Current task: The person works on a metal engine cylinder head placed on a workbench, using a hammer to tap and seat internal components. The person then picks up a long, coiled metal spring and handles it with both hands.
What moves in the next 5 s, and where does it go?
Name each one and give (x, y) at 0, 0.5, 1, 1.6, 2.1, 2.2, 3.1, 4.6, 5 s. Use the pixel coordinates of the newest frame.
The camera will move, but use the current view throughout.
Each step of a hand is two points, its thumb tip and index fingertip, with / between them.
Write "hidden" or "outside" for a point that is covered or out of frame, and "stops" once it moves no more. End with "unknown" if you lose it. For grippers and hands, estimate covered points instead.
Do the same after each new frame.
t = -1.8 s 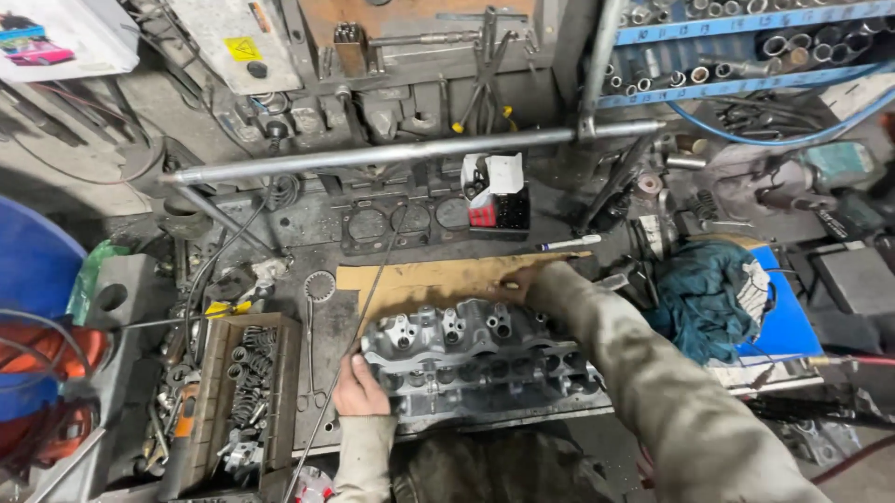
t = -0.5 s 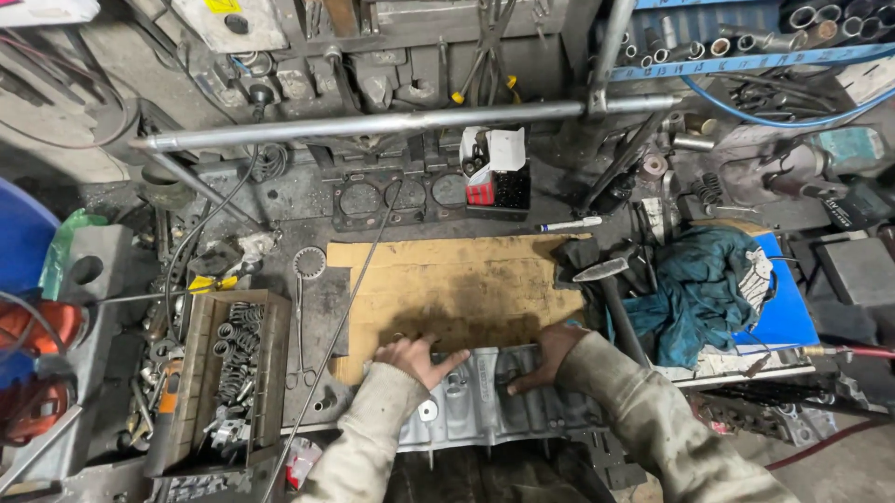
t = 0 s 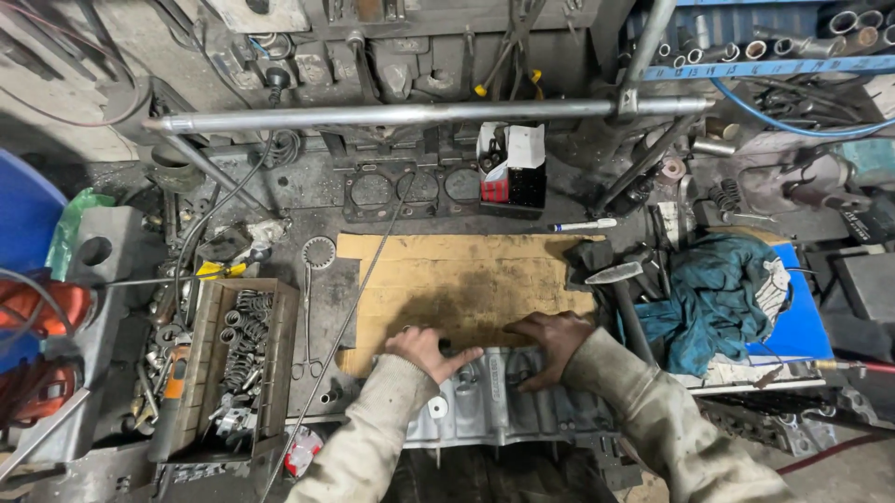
aluminium cylinder head: (496, 397) (490, 341) (484, 312) (477, 296) (409, 300) (249, 458) stops
long thin metal rod: (343, 333) (343, 333) (343, 333) (343, 333) (343, 333) (343, 333) (322, 363) (251, 415) (229, 400)
steel valve spring: hidden hidden hidden hidden hidden hidden hidden outside (192, 487)
left hand: (481, 357)/(436, 340) (464, 285)/(433, 291) (462, 264)/(446, 260) (453, 248)/(439, 240) (371, 365)/(364, 349) (312, 386)/(305, 375) (242, 450)/(218, 414) outside (237, 449)/(208, 432)
right hand: (525, 389)/(509, 322) (505, 355)/(511, 330) (502, 309)/(503, 291) (499, 289)/(502, 272) (395, 363)/(390, 331) (362, 389)/(355, 357) (313, 428)/(317, 413) (279, 395)/(269, 379) (277, 371)/(263, 358)

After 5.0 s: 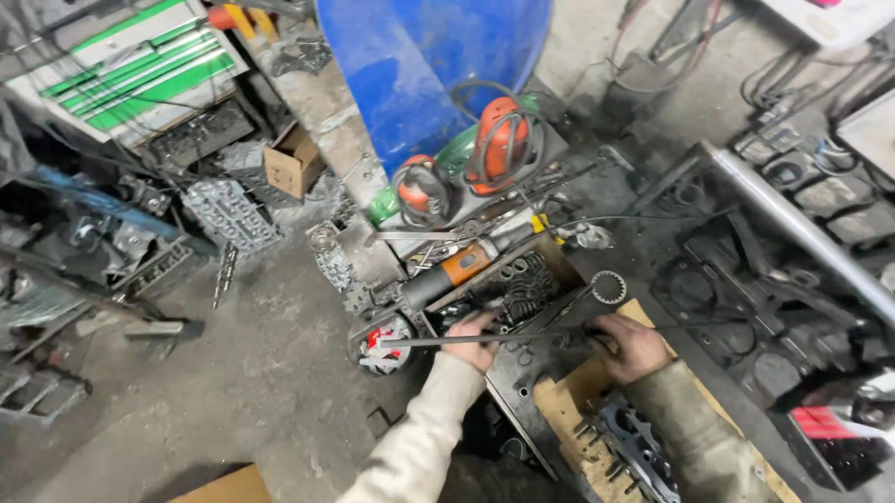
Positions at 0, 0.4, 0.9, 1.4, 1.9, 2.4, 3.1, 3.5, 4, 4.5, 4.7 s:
long thin metal rod: (559, 333) (549, 332) (560, 328) (578, 320) (575, 325) (577, 329) (580, 316) stops
steel valve spring: (481, 348) (556, 335) (571, 332) (577, 319) (577, 322) (575, 330) (588, 320) (580, 317) (590, 319) stops
steel valve spring: hidden hidden hidden (488, 288) (390, 322) (546, 330) (559, 318) (556, 316) (566, 315) stops
steel valve spring: hidden hidden hidden hidden hidden hidden (482, 280) (375, 319) (468, 311) (546, 318) (545, 317)
steel valve spring: hidden hidden hidden hidden hidden hidden hidden (347, 353) (387, 331) (376, 315) (411, 321)
left hand: (494, 344)/(492, 313) (496, 306)/(497, 296) (505, 294)/(502, 289) (500, 301)/(484, 275) (397, 330)/(395, 303) (510, 285)/(520, 261) (471, 286)/(467, 278) (361, 340)/(358, 329) (372, 331)/(356, 300) (355, 320)/(346, 306) (394, 334)/(383, 320)
right hand: (588, 347)/(591, 328) (585, 347)/(586, 321) (597, 343)/(596, 320) (598, 330)/(601, 313) (594, 329)/(599, 313) (594, 339)/(600, 319) (608, 329)/(611, 311) (602, 324)/(602, 306) (609, 325)/(612, 305) stops

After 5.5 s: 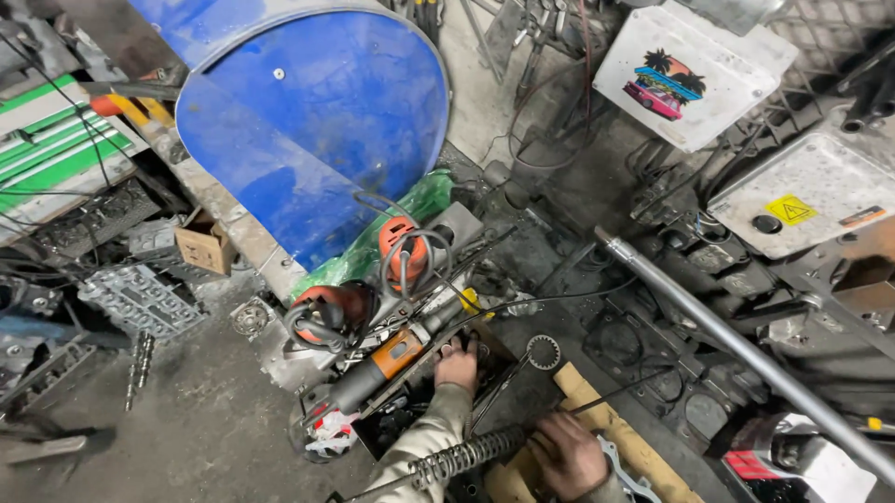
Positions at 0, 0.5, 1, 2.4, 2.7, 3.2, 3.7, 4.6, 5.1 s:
long thin metal rod: (515, 437) (506, 443) (512, 428) (538, 415) (534, 419) (531, 411) (527, 408) (534, 406) (519, 412)
steel valve spring: (510, 439) (506, 443) (525, 426) (550, 416) (551, 419) (550, 413) (544, 409) (553, 408) (538, 414)
steel valve spring: (487, 447) (482, 452) (501, 428) (524, 413) (527, 419) (525, 411) (520, 409) (526, 405) (515, 411)
steel valve spring: (461, 457) (455, 462) (479, 432) (498, 409) (501, 418) (500, 410) (495, 409) (500, 403) (492, 410)
steel valve spring: (431, 469) (424, 473) (458, 435) (471, 405) (475, 416) (475, 410) stops
steel valve spring: hidden hidden (319, 468) (444, 402) (448, 416) (449, 409) stops
steel valve spring: hidden hidden (298, 497) (415, 399) (421, 413) (422, 408) (411, 410) (410, 402) (415, 409)
left hand: (476, 372)/(472, 333) (489, 374)/(482, 354) (317, 492)/(305, 464) (449, 406)/(447, 396) (443, 437)/(471, 387) (477, 387)/(474, 366) (461, 384)/(454, 361) (481, 373)/(479, 363) (358, 453)/(337, 421)
right hand: (534, 447)/(535, 423) (533, 446)/(532, 422) (545, 437)/(547, 415) (568, 430)/(570, 410) (569, 427)/(578, 400) (571, 420)/(570, 386) (570, 422)/(566, 391) (574, 425)/(573, 390) (568, 431)/(550, 399)

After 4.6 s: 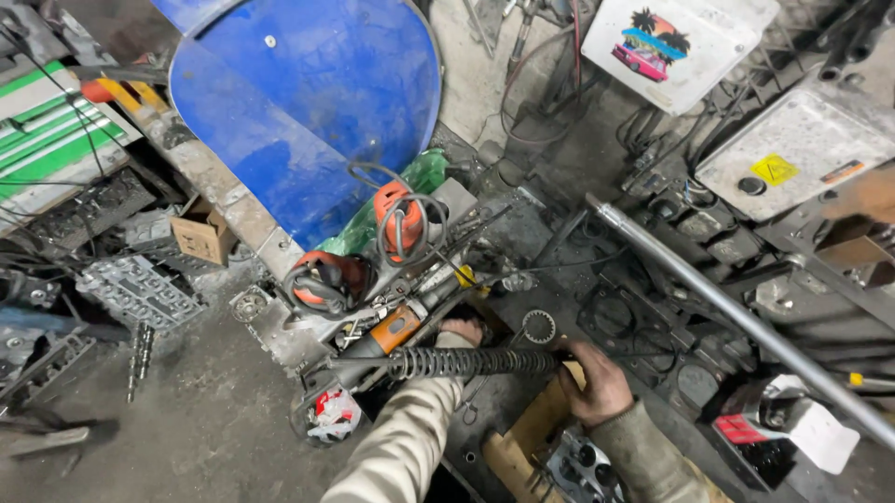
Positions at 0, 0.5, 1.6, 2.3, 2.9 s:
long thin metal rod: (524, 361) (511, 368) (505, 369) (509, 374) (528, 362)
steel valve spring: (517, 361) (507, 368) (509, 369) (510, 374) (535, 363)
steel valve spring: (492, 361) (486, 368) (485, 368) (487, 375) (512, 362)
steel valve spring: (466, 362) (463, 369) (460, 368) (461, 375) (488, 360)
steel valve spring: (438, 362) (439, 370) (435, 369) (435, 377) (460, 361)
steel valve spring: (407, 363) (413, 371) (408, 369) (402, 378) (427, 360)
steel valve spring: hidden (352, 395) (346, 438) (342, 414) (341, 396)
left hand: (476, 344)/(473, 336) (359, 406)/(337, 379) (351, 445)/(343, 421) (360, 403)/(339, 374) (301, 377)/(320, 350)
right hand: (563, 376)/(560, 343) (558, 384)/(540, 353) (558, 380)/(532, 355) (556, 387)/(541, 357) (569, 371)/(564, 357)

